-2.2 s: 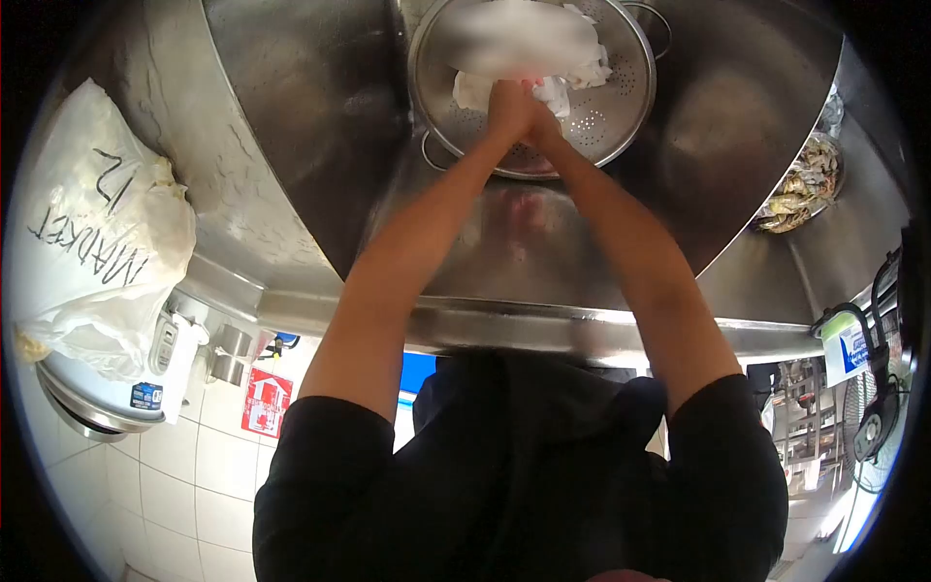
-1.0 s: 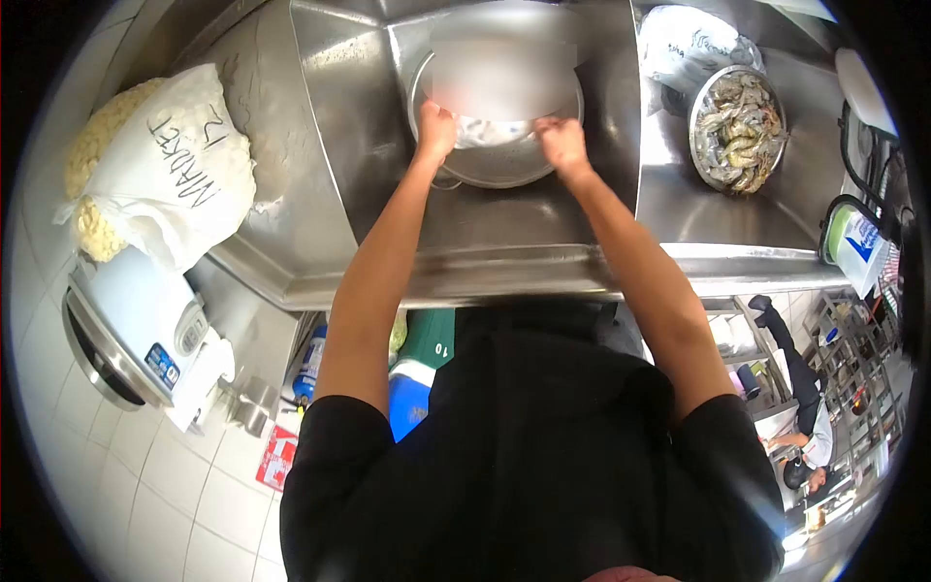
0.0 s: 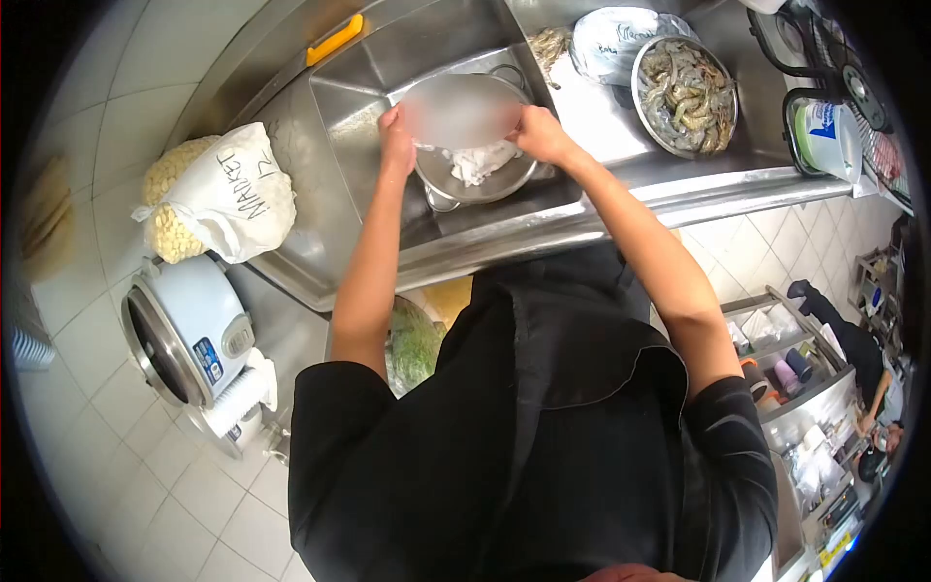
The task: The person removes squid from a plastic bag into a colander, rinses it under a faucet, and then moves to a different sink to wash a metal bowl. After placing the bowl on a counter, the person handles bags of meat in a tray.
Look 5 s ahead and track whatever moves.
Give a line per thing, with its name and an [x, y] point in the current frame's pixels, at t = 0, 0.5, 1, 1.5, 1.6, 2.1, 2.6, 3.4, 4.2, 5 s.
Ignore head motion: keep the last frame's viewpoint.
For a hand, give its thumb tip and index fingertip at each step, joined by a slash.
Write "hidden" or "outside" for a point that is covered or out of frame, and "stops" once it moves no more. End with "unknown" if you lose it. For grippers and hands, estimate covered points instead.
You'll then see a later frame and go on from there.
clear plastic squid bag: [463, 113] [429, 109] [422, 138] [415, 155] [402, 164] [474, 126] [782, 164] hidden hidden hidden
pile of white squid pieces: [477, 154] [477, 154] [477, 154] [468, 135] [471, 136] [472, 145] stops
left hand: [410, 97]/[417, 96] [367, 102]/[377, 102] [399, 135]/[414, 123] [390, 156]/[403, 144] [374, 162]/[391, 147] [408, 132]/[448, 105] [781, 150]/[780, 147] unknown
right hand: [505, 130]/[496, 109] [476, 140]/[458, 122] [438, 120]/[436, 120] [468, 91]/[455, 117] [457, 121]/[472, 141] [557, 140]/[522, 108] [802, 206]/[777, 164] [845, 212]/[843, 182] unknown

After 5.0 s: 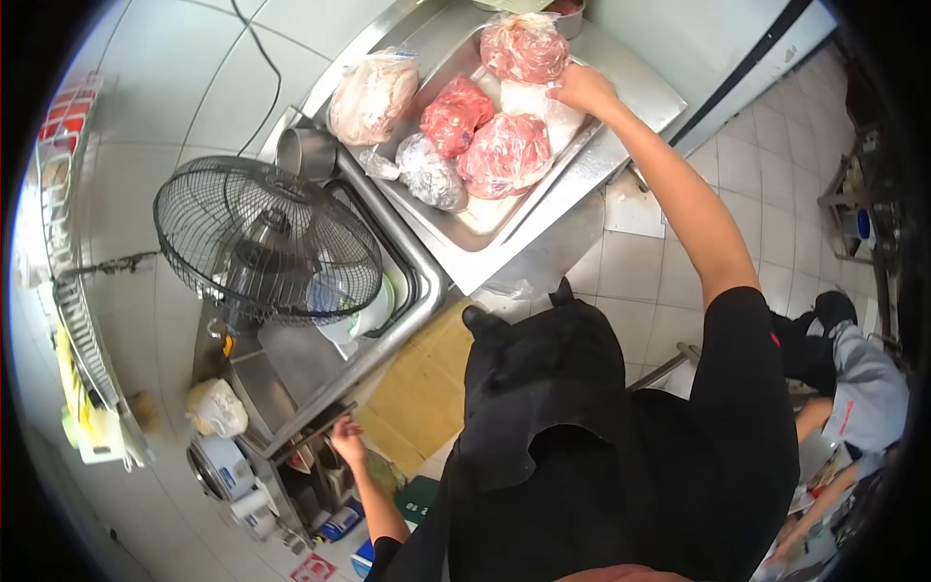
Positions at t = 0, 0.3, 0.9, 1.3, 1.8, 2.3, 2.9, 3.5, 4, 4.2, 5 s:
clear plastic squid bag: [538, 108] [533, 110] [455, 82] [158, 362] [246, 466] [244, 400] [264, 376] [299, 381] [296, 372] [289, 365] [303, 363]
left hand: [348, 421]/[350, 415] [415, 446]/[415, 440] [365, 391]/[367, 384] [261, 521]/[251, 525] [241, 466]/[227, 462] [235, 401]/[232, 400] [251, 379]/[251, 379] [294, 368]/[298, 364] [294, 376]/[300, 377] [290, 371]/[287, 372] [291, 368]/[298, 371]
right hand: [556, 92]/[562, 81] [516, 71]/[523, 78] [446, 14]/[467, 26] [102, 431]/[107, 402] [235, 463]/[239, 463] [247, 400]/[250, 395] [275, 375]/[278, 366] [294, 380]/[296, 377] [294, 368]/[301, 368] [303, 366]/[310, 362] [312, 361]/[314, 356]

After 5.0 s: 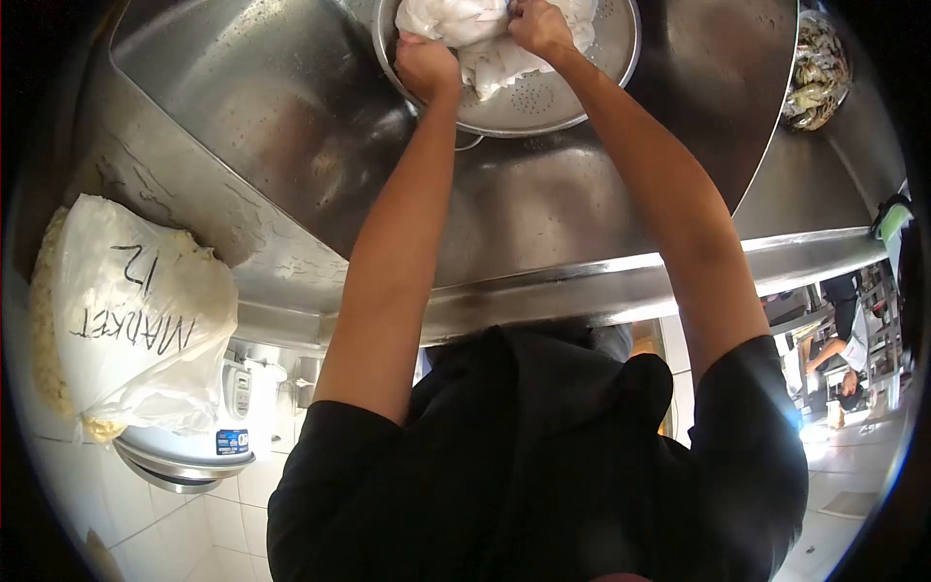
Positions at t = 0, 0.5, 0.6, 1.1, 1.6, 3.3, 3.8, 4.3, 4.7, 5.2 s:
clear plastic squid bag: [458, 17] [456, 16] [482, 42] [562, 185] [639, 312] hidden hidden hidden hidden hidden
pile of white squid pieces: [506, 52] [506, 52] [506, 52] [506, 52] [506, 52] [506, 52] [497, 19] outside outside outside
left hand: [406, 28]/[419, 38] [470, 38]/[466, 48] [439, 67]/[442, 69] [427, 190]/[423, 187] [556, 404]/[562, 381] unknown
right hand: [510, 18]/[512, 6] [491, 26]/[494, 21] [532, 27]/[536, 24] [676, 202]/[684, 173] [797, 311]/[814, 297] unknown

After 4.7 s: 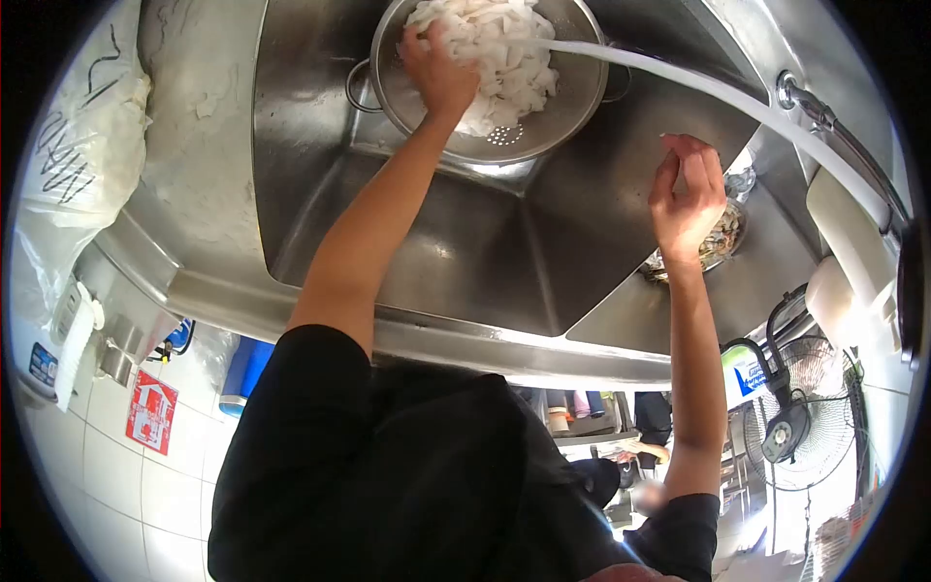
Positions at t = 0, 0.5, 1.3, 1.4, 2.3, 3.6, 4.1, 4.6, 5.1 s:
pile of white squid pieces: [487, 61] [494, 83] [497, 59] [495, 58] [490, 65] [490, 67] [492, 63] [501, 67] [489, 65]
left hand: [472, 54]/[437, 25] [505, 28]/outside [468, 40]/[429, 13] [462, 41]/[421, 18] [465, 49]/[438, 28] [477, 35]/[478, 38] [491, 37]/[479, 29] [497, 46]/[480, 19] [504, 35]/[488, 15]
right hand: [681, 157]/[670, 138] [674, 159]/[668, 141] [679, 158]/[674, 141] [677, 157]/[673, 140] [509, 35]/[513, 29] [538, 82]/[556, 33] [516, 82]/[537, 36] [529, 85]/[539, 48] [511, 64]/[529, 53]

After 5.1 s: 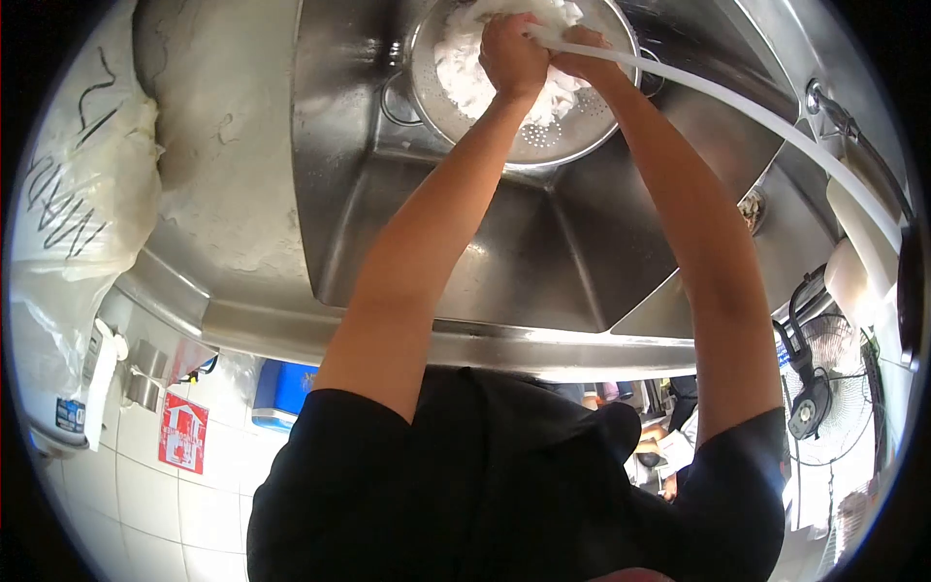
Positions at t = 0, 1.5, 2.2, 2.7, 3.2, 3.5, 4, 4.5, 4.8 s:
pile of white squid pieces: [512, 61] [512, 50] [509, 87] [515, 95] [512, 94] [521, 79] [510, 75] [503, 59] [517, 69]
left hand: [533, 33]/[516, 12] [533, 90]/[515, 59] [504, 59]/[508, 26] [499, 57]/[495, 37] [522, 54]/[493, 20] [512, 51]/[498, 37] [485, 41]/[462, 59] [562, 54]/[579, 20] [555, 60]/[566, 40]
right hand: [539, 61]/[554, 48] [547, 64]/[563, 35] [532, 48]/[526, 22] [527, 52]/[527, 31] [529, 50]/[534, 37] [523, 59]/[548, 39] [523, 47]/[526, 20] [617, 65]/[618, 54] [790, 226]/[772, 217]

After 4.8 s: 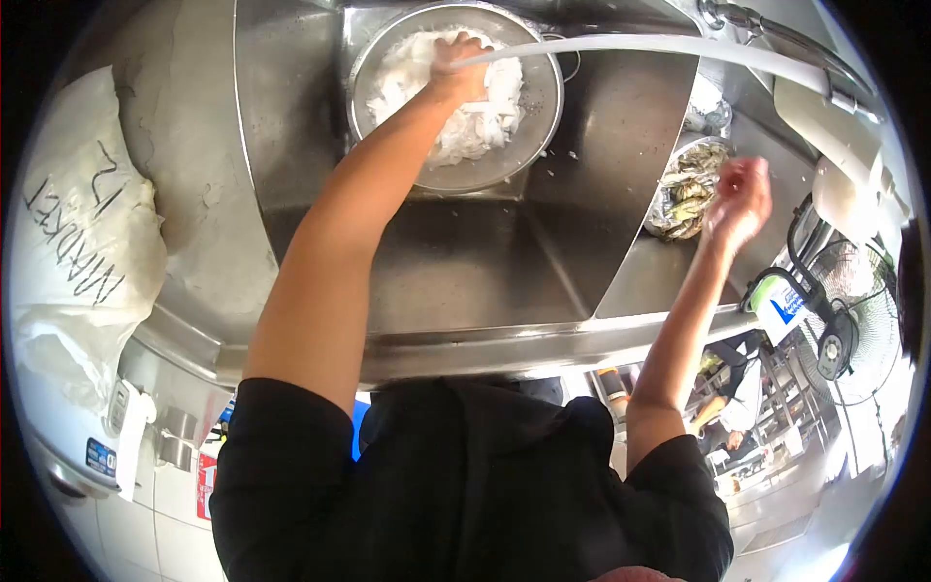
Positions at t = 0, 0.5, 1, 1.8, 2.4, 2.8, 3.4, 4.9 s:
left hand: [478, 76]/[484, 55] [412, 115]/[406, 74] [411, 111]/[427, 107] [472, 110]/[439, 78] [473, 93]/[446, 81] [431, 97]/[441, 93] [466, 53]/[444, 38] [448, 26]/[465, 31]
right hand: [741, 153]/[722, 152] [745, 119]/[725, 118] [453, 71]/[466, 48] [463, 57]/[460, 40] [456, 55]/[462, 44] [490, 61]/[523, 39] [495, 102]/[487, 80] [469, 73]/[476, 46]

